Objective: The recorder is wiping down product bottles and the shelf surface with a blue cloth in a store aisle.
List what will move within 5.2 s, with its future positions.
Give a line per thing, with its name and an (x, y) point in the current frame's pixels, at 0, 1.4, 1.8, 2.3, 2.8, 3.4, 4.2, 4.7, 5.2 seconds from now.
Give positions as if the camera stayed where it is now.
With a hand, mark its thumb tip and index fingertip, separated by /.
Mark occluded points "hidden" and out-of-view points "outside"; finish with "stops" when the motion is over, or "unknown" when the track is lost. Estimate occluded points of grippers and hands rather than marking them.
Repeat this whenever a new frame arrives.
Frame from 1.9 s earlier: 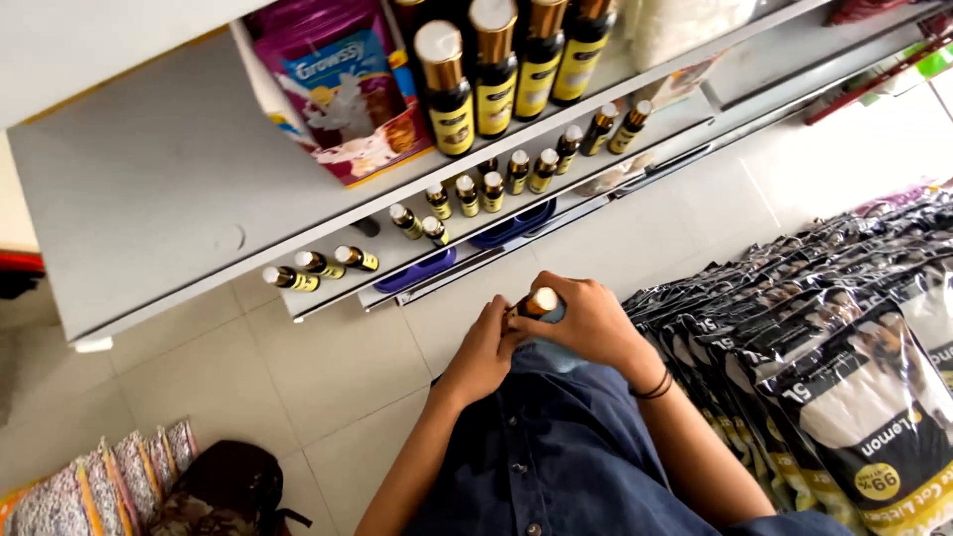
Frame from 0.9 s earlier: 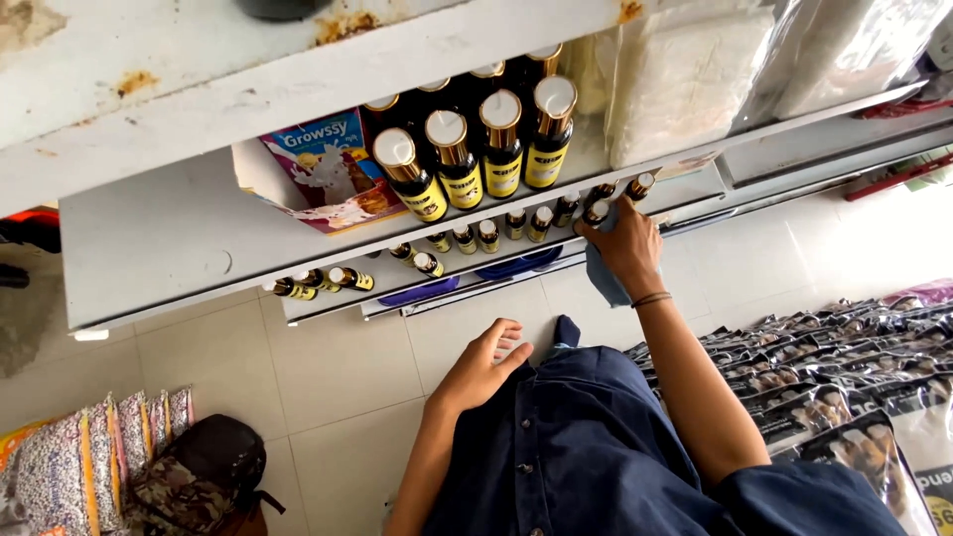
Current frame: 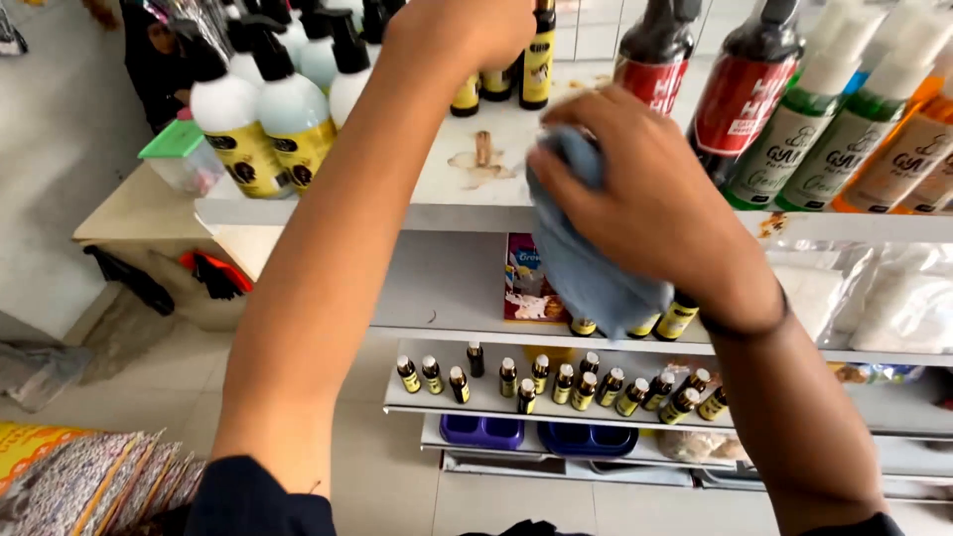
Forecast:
blue cloth: (584, 253) (544, 244) (547, 249) (542, 209) (614, 342) (614, 362) (639, 469) (608, 524) (589, 511)
black bottle with gold cap and yellow label: hidden (526, 73) (521, 72) (542, 36) (648, 200) (629, 222) (639, 391) (606, 441) (586, 426)
black bottle with gold cap and yellow label: (538, 57) (548, 56) (565, 69) hidden hidden (574, 69) (533, 396) (499, 381) (504, 375)
left hand: (498, 23)/(507, 36) outside (537, 2)/(558, 8) unknown
right hand: (533, 156)/(544, 132) (497, 134)/(524, 127) (501, 141)/(525, 134) (498, 86)/(561, 54) (585, 247)/(620, 224) (577, 270)/(612, 252) (609, 417)/(598, 410) (572, 462)/(576, 456) (558, 446)/(563, 438)

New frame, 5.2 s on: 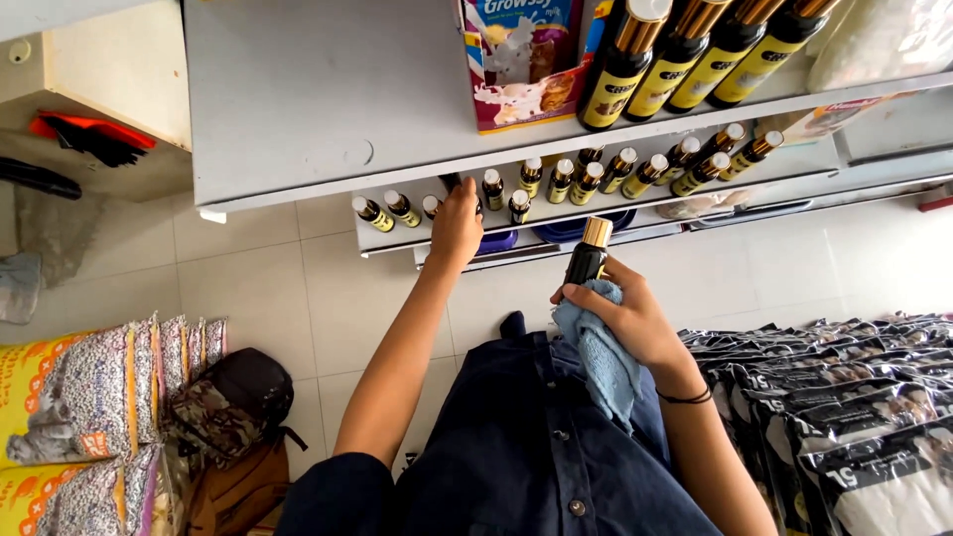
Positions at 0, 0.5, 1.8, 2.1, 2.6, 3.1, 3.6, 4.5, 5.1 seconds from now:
blue cloth: (602, 354) (563, 347) (542, 250) (609, 209) (538, 280) (526, 309) (554, 263) (475, 340) (527, 295)
black bottle with gold cap and yellow label: (587, 259) (539, 254) (531, 316) (542, 307) (517, 259) (503, 245) (530, 253) (322, 88) (333, 101)
left hand: (476, 218)/(472, 191) (547, 240)/(557, 237) (497, 250)/(556, 317) (503, 246)/(572, 294) (502, 249)/(520, 210) (478, 203)/(518, 228) (512, 257)/(543, 201) (351, 88)/(302, 45) (476, 223)/(463, 187)
right hand: (555, 291)/(560, 279) (518, 286)/(525, 276) (516, 252)/(533, 219) (589, 194)/(588, 199) (516, 270)/(542, 243) (525, 320)/(537, 271) (534, 243)/(538, 240) (459, 314)/(491, 329) (518, 260)/(526, 287)

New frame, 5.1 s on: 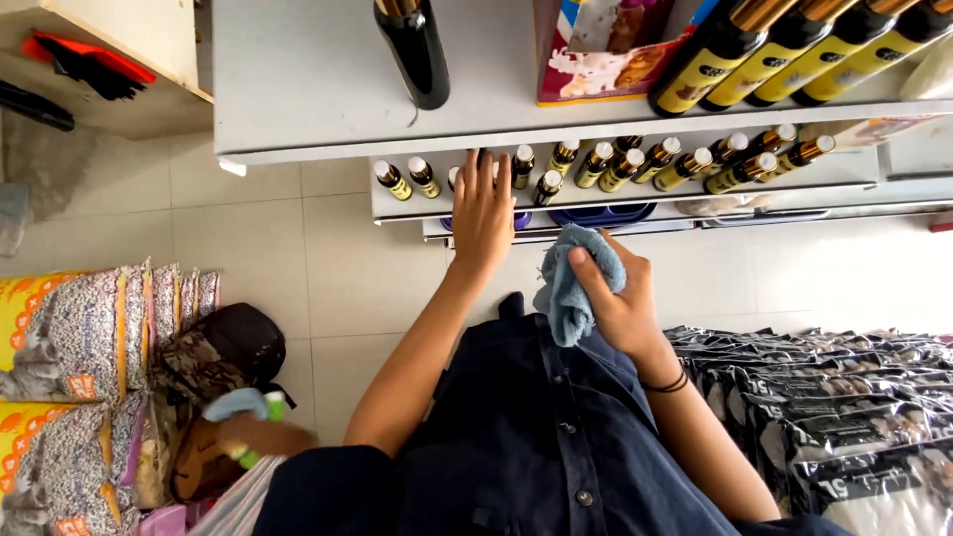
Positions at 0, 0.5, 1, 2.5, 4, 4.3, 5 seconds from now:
blue cloth: (575, 280) (616, 254) (643, 261) (708, 285) (558, 258) (532, 246) (560, 294)
black bottle with gold cap and yellow label: hidden (502, 212) (620, 221) (689, 242) (518, 250) (502, 220) hidden
left hand: (510, 199)/(504, 160) (511, 216)/(507, 195) (619, 229)/(613, 182) (689, 255)/(685, 202) (522, 268)/(532, 236) (509, 245)/(514, 219) (490, 184)/(506, 157)
right hand: (570, 242)/(573, 271) (656, 242)/(621, 233) (621, 255)/(646, 205) (705, 289)/(707, 242) (528, 249)/(556, 235) (508, 236)/(542, 212) (559, 281)/(553, 273)

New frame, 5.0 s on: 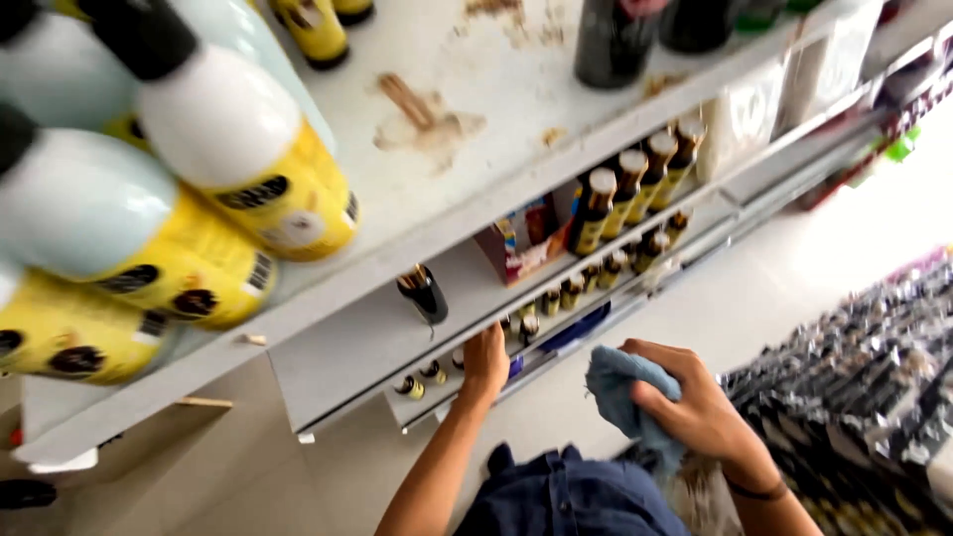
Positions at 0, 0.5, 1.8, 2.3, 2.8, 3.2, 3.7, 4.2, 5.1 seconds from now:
blue cloth: (631, 396) (581, 121) (845, 422) (737, 359) (729, 322) (755, 334) (745, 384) (730, 405) (870, 363)
black bottle with gold cap and yellow label: hidden hidden (693, 346) (720, 391) (695, 361) (726, 367) (727, 362) (709, 366) (831, 378)
left hand: (490, 339)/(493, 313) (524, 356)/(499, 326) (715, 401)/(690, 325) (704, 384)/(700, 383) (680, 363)/(681, 355) (722, 367)/(725, 360) (764, 359)/(738, 352) (736, 335)/(754, 352) (859, 387)/(835, 342)
right hand: (633, 386)/(611, 384) outside (807, 340)/(788, 283) (773, 397)/(756, 343) (736, 381)/(755, 331) (758, 376)/(773, 325) (735, 413)/(743, 364) (715, 427)/(726, 371) (907, 394)/(892, 337)

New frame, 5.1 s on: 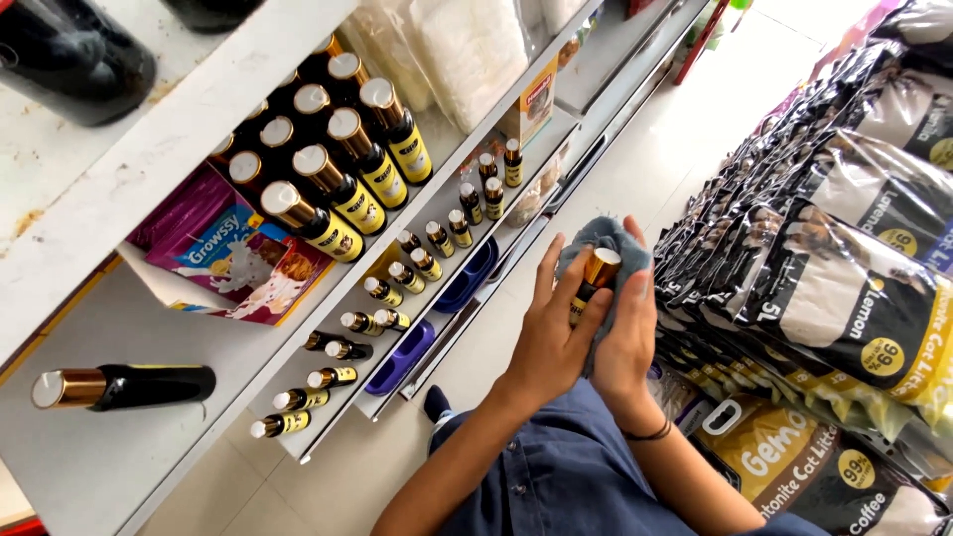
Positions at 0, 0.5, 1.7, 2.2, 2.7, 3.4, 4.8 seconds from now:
blue cloth: (610, 261) (617, 283) (423, 412) outside outside outside (446, 291)
black bottle with gold cap and yellow label: (591, 286) (593, 291) (103, 433) (128, 416) stops
black bottle with gold cap and yellow label: hidden hidden hidden hidden outside outside (450, 367)
left hand: (605, 290)/(591, 244) (601, 302)/(596, 286) (86, 440)/(72, 448) (110, 458)/(19, 444) (124, 479)/(40, 461) (99, 479)/(5, 473) (411, 348)/(451, 343)
right hand: (640, 285)/(631, 223) (612, 260)/(592, 253) (396, 420)/(376, 399) outside outside outside (423, 307)/(464, 302)

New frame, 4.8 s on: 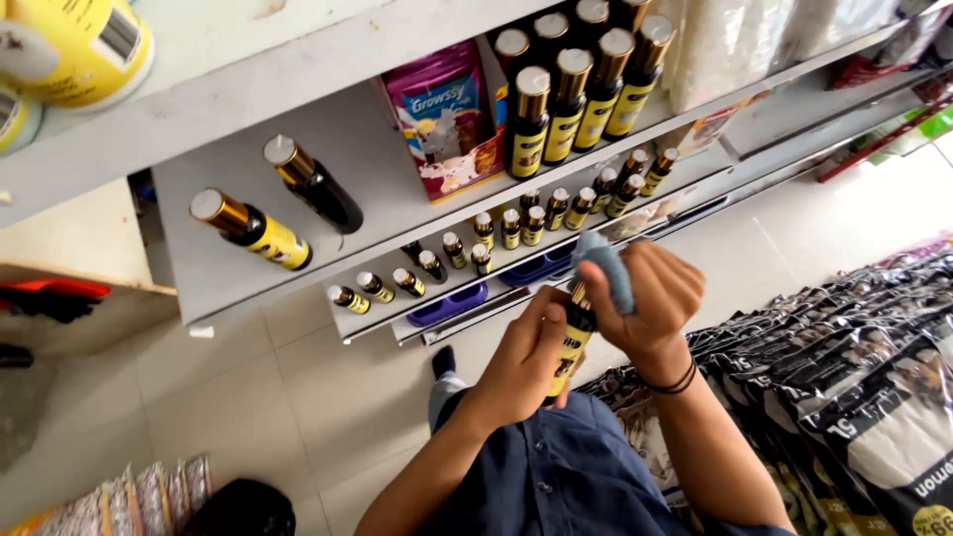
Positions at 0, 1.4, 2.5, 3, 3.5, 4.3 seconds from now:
blue cloth: (605, 271) (565, 334) (484, 330) (473, 316) outside hidden
black bottle with gold cap and yellow label: (572, 339) (532, 295) (377, 188) (344, 188) (313, 197) (313, 197)
left hand: (553, 305)/(580, 319) (504, 269)/(552, 291) (415, 195)/(365, 171) (394, 185)/(319, 154) (396, 206)/(319, 147) (257, 316)/(195, 313)
right hand: (582, 274)/(608, 289) (539, 342)/(553, 314) (448, 332)/(434, 283) (417, 341)/(390, 263) outside unknown

